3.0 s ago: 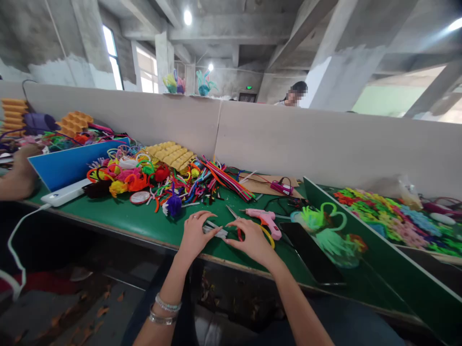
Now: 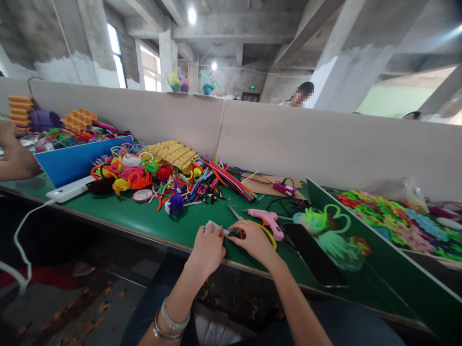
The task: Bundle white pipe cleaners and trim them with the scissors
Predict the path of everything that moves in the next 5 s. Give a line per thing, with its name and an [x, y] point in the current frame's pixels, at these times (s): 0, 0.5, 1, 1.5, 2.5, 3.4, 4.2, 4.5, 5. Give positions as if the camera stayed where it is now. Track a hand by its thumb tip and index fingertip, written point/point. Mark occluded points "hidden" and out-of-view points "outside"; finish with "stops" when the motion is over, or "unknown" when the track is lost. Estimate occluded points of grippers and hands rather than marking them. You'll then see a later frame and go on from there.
left hand: [223, 244]/[226, 236] [223, 245]/[226, 233] [220, 244]/[226, 235] [208, 230]/[215, 221] [257, 298]/[242, 248] outside/[273, 334] [243, 285]/[247, 278] [243, 273]/[245, 269] [233, 261]/[237, 258]
right hand: [230, 237]/[229, 231] [232, 232]/[229, 237] [231, 229]/[228, 236] [234, 230]/[229, 238] [233, 227]/[228, 235] [232, 228]/[228, 235] [233, 229]/[228, 235] [232, 232]/[231, 231] [228, 233]/[226, 223]

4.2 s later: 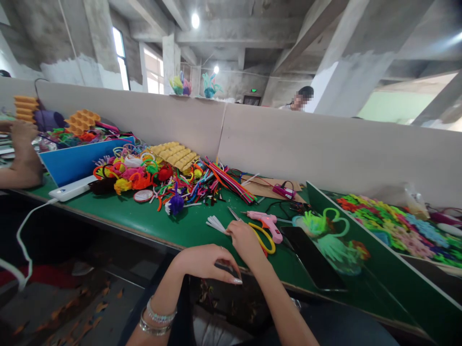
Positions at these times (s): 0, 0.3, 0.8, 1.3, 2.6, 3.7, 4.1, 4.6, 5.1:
bundle of white pipe cleaners: [217, 225] [217, 227] [218, 226] [218, 220] [220, 228] [209, 221] [204, 221] stops
red and yellow handled scissors: [248, 229] [248, 229] [248, 229] [248, 229] [248, 229] [240, 225] [253, 220] [245, 228] [242, 235]
left hand: [240, 285]/[244, 278] [240, 273]/[242, 270] [231, 261]/[235, 259] [215, 227]/[216, 220] [226, 231]/[230, 230] [212, 217]/[220, 214] [208, 217]/[212, 214] [210, 219]/[210, 216] [209, 220]/[207, 215]
right hand: [231, 230]/[227, 237] [231, 233]/[229, 233] [227, 234]/[225, 224] [232, 226]/[228, 220] [223, 234]/[217, 236] [249, 239]/[250, 230] [243, 224]/[247, 218] [240, 234]/[245, 220] [238, 245]/[240, 231]

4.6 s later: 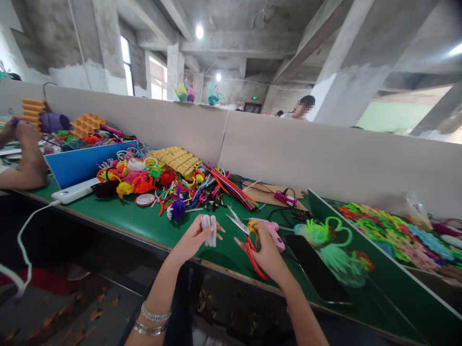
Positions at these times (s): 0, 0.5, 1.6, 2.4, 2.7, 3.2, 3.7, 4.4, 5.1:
bundle of white pipe cleaners: [209, 230] [207, 232] [211, 239] [209, 235] [202, 229] [208, 233] [224, 247] [225, 237] [226, 235]
red and yellow handled scissors: [248, 236] [245, 243] [245, 250] [244, 250] [247, 246] [242, 241] [248, 244] stops
left hand: [214, 226]/[214, 223] [213, 228]/[211, 222] [219, 240]/[213, 230] [216, 235]/[211, 226] [210, 229]/[204, 221] [214, 228]/[213, 226] [233, 247]/[229, 240] [228, 241]/[227, 238] [229, 237]/[223, 238]
right hand: [243, 242]/[248, 228] [241, 253]/[243, 239] [243, 262]/[250, 260] [242, 262]/[251, 260] [246, 258]/[246, 243] [248, 241]/[244, 235] [234, 243]/[233, 246] [236, 243]/[235, 249] [237, 242]/[237, 239]

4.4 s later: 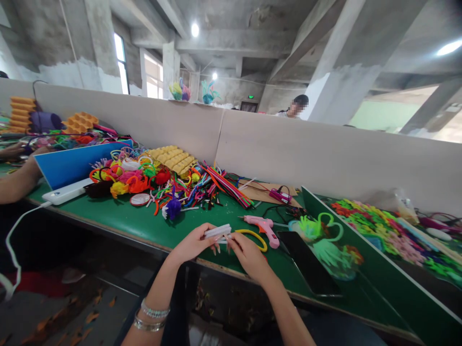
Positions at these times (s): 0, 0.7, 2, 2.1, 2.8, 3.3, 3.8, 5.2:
bundle of white pipe cleaners: [218, 234] [219, 231] [219, 231] [219, 231] [212, 225] [208, 221] stops
red and yellow handled scissors: [241, 239] [241, 239] [241, 239] [241, 239] [241, 239] [236, 239] [235, 231] [226, 246]
left hand: [221, 238]/[220, 235] [222, 234]/[217, 235] [221, 235]/[214, 235] [221, 235]/[213, 236] [212, 229]/[209, 232] [207, 219]/[208, 224] [204, 213]/[205, 218] [207, 215]/[209, 219]
right hand: [229, 239]/[228, 246] [231, 238]/[230, 236] [236, 236]/[229, 236] [236, 234]/[230, 239] [240, 235]/[237, 235] [244, 254]/[245, 237] [232, 239]/[236, 234] [227, 248]/[216, 250]

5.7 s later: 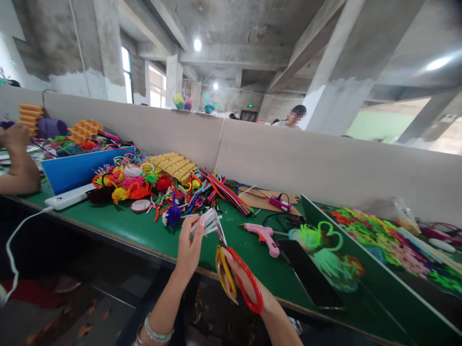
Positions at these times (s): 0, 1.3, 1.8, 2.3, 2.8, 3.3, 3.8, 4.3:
right hand: [229, 256]/[216, 263] [222, 259]/[214, 258] [226, 260]/[213, 260] [227, 258]/[211, 258] [224, 258]/[210, 261] [223, 257]/[212, 265] [223, 249]/[213, 268] [222, 247]/[216, 269]

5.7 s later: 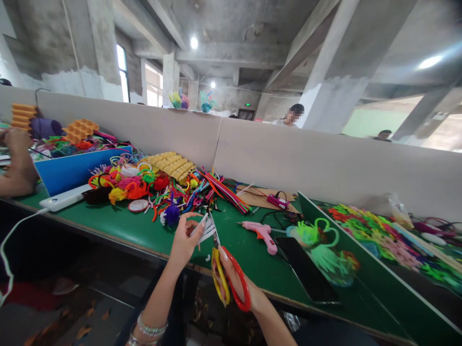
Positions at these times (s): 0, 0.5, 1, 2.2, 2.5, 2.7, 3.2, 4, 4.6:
bundle of white pipe cleaners: [206, 229] [206, 229] [205, 227] [205, 231] [205, 231] [204, 231] [205, 232] [216, 240] [221, 244]
red and yellow handled scissors: [220, 252] [222, 247] hidden [256, 244] stops
left hand: [205, 223]/[198, 216] [204, 223]/[197, 216] [204, 224]/[198, 214] [205, 227]/[202, 221] [206, 228]/[203, 221] [204, 227]/[202, 221] [205, 228]/[202, 221] [218, 235]/[215, 227] [219, 246]/[218, 229]
right hand: [219, 254]/[213, 270] [220, 247]/[212, 260] unknown

